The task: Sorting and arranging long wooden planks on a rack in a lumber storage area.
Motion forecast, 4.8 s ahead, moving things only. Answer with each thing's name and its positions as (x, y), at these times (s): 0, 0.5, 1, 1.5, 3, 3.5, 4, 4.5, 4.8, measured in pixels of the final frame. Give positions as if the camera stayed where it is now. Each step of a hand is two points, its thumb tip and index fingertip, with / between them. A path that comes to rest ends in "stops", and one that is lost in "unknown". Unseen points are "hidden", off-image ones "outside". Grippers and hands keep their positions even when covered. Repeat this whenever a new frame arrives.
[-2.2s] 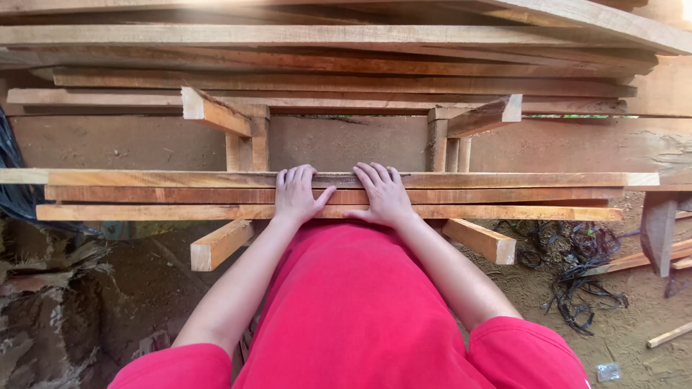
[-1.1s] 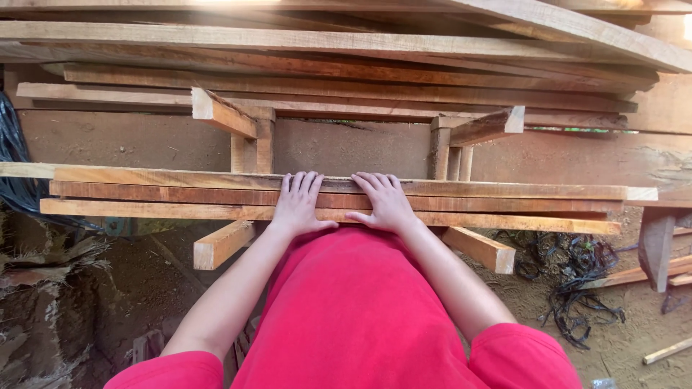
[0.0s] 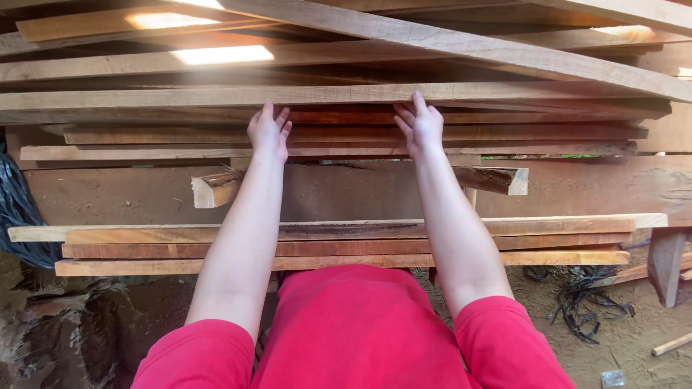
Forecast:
long pale beige plank: (341, 94) (339, 46) (353, 63) stops
orange plank with dark streaks: (324, 116) (324, 116) (320, 120) (331, 124) (357, 154) (356, 190) (359, 183) (345, 202) (344, 211)
left hand: (265, 100)/(262, 110) (280, 79)/(276, 78) (307, 134)/(300, 113) (308, 136)/(305, 121) (303, 191)/(288, 162) (314, 224)/(299, 205) (313, 203)/(311, 188) (325, 212)/(313, 206) (324, 217)/(313, 216)
right hand: (419, 91)/(427, 106) (431, 45)/(419, 68) (396, 94)/(400, 102) (389, 140)/(393, 120) (413, 202)/(445, 180) (396, 227)/(421, 211) (379, 204)/(388, 189) (376, 212)/(388, 206) (375, 219)/(388, 217)

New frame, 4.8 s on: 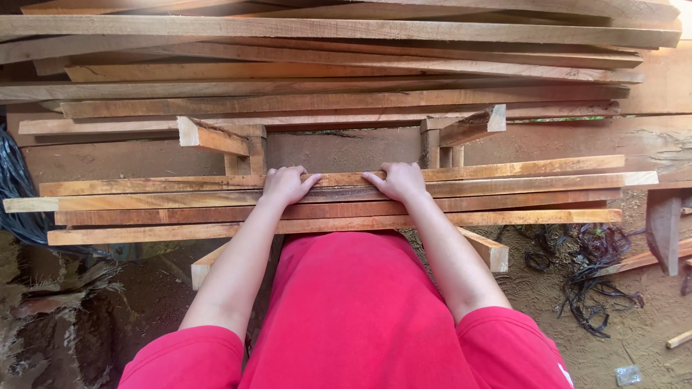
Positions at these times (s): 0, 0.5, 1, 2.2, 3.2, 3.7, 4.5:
orange plank with dark streaks: (337, 179) (331, 203) (339, 237) (334, 239) (329, 237) (329, 238) (338, 241)
left hand: (316, 176)/(306, 178) (318, 220)/(301, 199) (308, 252)/(308, 234) (319, 251)/(319, 232) (318, 248)/(321, 230) (319, 249)/(321, 232) (326, 254)/(330, 237)
right hand: (366, 175)/(379, 176) (380, 212)/(386, 193) (381, 248)/(380, 231) (373, 250)/(373, 228) (375, 247)/(372, 229) (374, 250)/(375, 232) (369, 254)/(364, 237)

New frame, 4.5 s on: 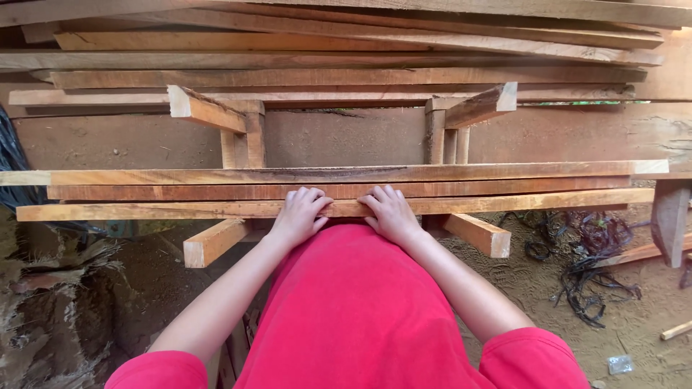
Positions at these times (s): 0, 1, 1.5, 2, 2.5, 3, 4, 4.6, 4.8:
orange plank with dark streaks: (337, 207) (341, 193) stops
brown saw-marked plank: (348, 77) (348, 77) (348, 77) (347, 73) (348, 44) (348, 40) (345, 123) (339, 144) (340, 145)
left hand: (324, 220)/(329, 202) (336, 181)/(327, 184) (296, 89)/(287, 62) (290, 88)/(287, 62) (277, 48)/(265, 28) (278, 51)/(281, 14) (314, 132)/(313, 115) (320, 138)/(312, 136) (320, 140)/(312, 138)
right hand: (368, 220)/(363, 202) (369, 156)/(372, 147) (383, 82)/(398, 52) (396, 82)/(402, 59) (393, 56)/(397, 33) (416, 42)/(420, 26) (380, 126)/(381, 112) (371, 138)/(381, 134) (371, 140)/(382, 136)

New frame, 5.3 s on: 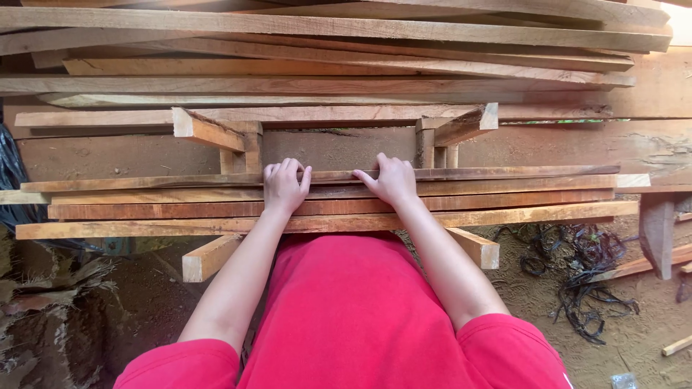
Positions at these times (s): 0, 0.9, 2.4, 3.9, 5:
orange plank with dark streaks: (333, 223) (333, 223) (332, 233) (341, 195) (334, 200)
brown saw-marked plank: (330, 176) (333, 200) (329, 216) (328, 216) (330, 229)
left hand: (309, 169)/(301, 173) (318, 213)/(313, 197) (317, 243)/(320, 225) (328, 215)/(326, 203) (333, 238)/(332, 220)
right hand: (356, 175)/(379, 171) (359, 212)/(366, 195) (366, 241)/(359, 224) (360, 209)/(356, 190) (363, 211)/(361, 194)

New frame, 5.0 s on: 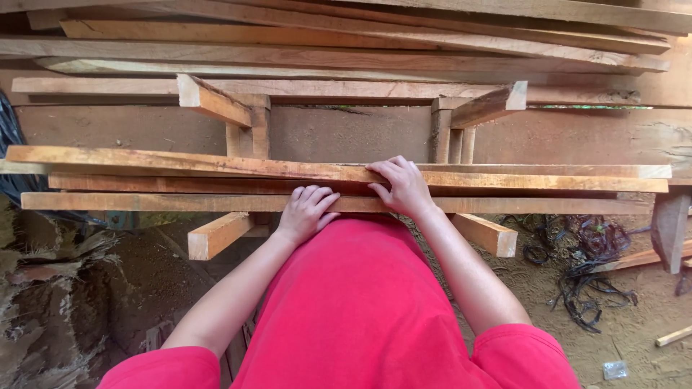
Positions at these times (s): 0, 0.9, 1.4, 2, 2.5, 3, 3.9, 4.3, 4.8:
orange plank with dark streaks: (341, 173) (336, 190) (331, 191) (331, 192) (332, 190) (332, 179) stops
pale pinkish plank with knotted end: (330, 89) (330, 89) (330, 89) (330, 89) (330, 89) (330, 89) (342, 70) (339, 19) (351, 84)
left hand: (337, 213)/(337, 194) (318, 199)/(310, 181) (316, 200)/(308, 180) (308, 219)/(307, 182) (321, 211)/(307, 181) (328, 134)/(323, 126) (297, 86)/(294, 60) (284, 38)/(276, 8) (283, 100)/(283, 71)
right hand: (371, 185)/(369, 167) (359, 200)/(359, 186) (365, 199)/(367, 181) (369, 218)/(371, 183) (359, 210)/(366, 181) (374, 107)/(389, 89) (394, 76)/(401, 58) (412, 32)/outside (437, 104)/(434, 77)

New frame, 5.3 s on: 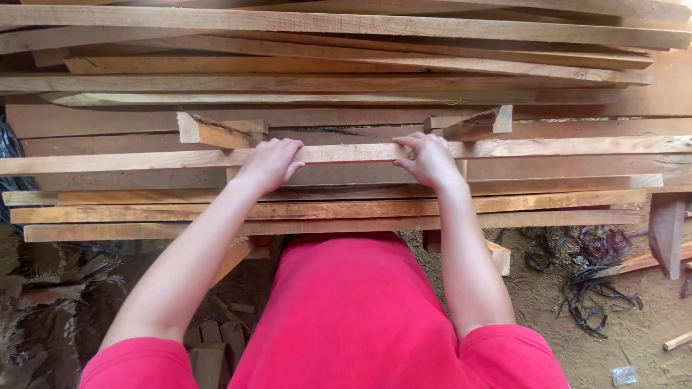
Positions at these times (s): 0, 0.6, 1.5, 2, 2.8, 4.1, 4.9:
pale pinkish plank with knotted end: (344, 153) (346, 157) (341, 166) (339, 175) (338, 200) (341, 195) (338, 194)
left hand: (301, 165)/(299, 144) (312, 168)/(314, 149) (320, 168)/(314, 162) (322, 181)/(310, 172) (319, 207)/(320, 193) (329, 204)/(323, 188) (330, 191)/(327, 183)
right hand: (396, 164)/(396, 143) (393, 167)/(391, 146) (374, 163)/(385, 163) (374, 181)/(392, 169) (368, 211)/(376, 195) (358, 202)/(361, 185) (350, 223)/(354, 204)

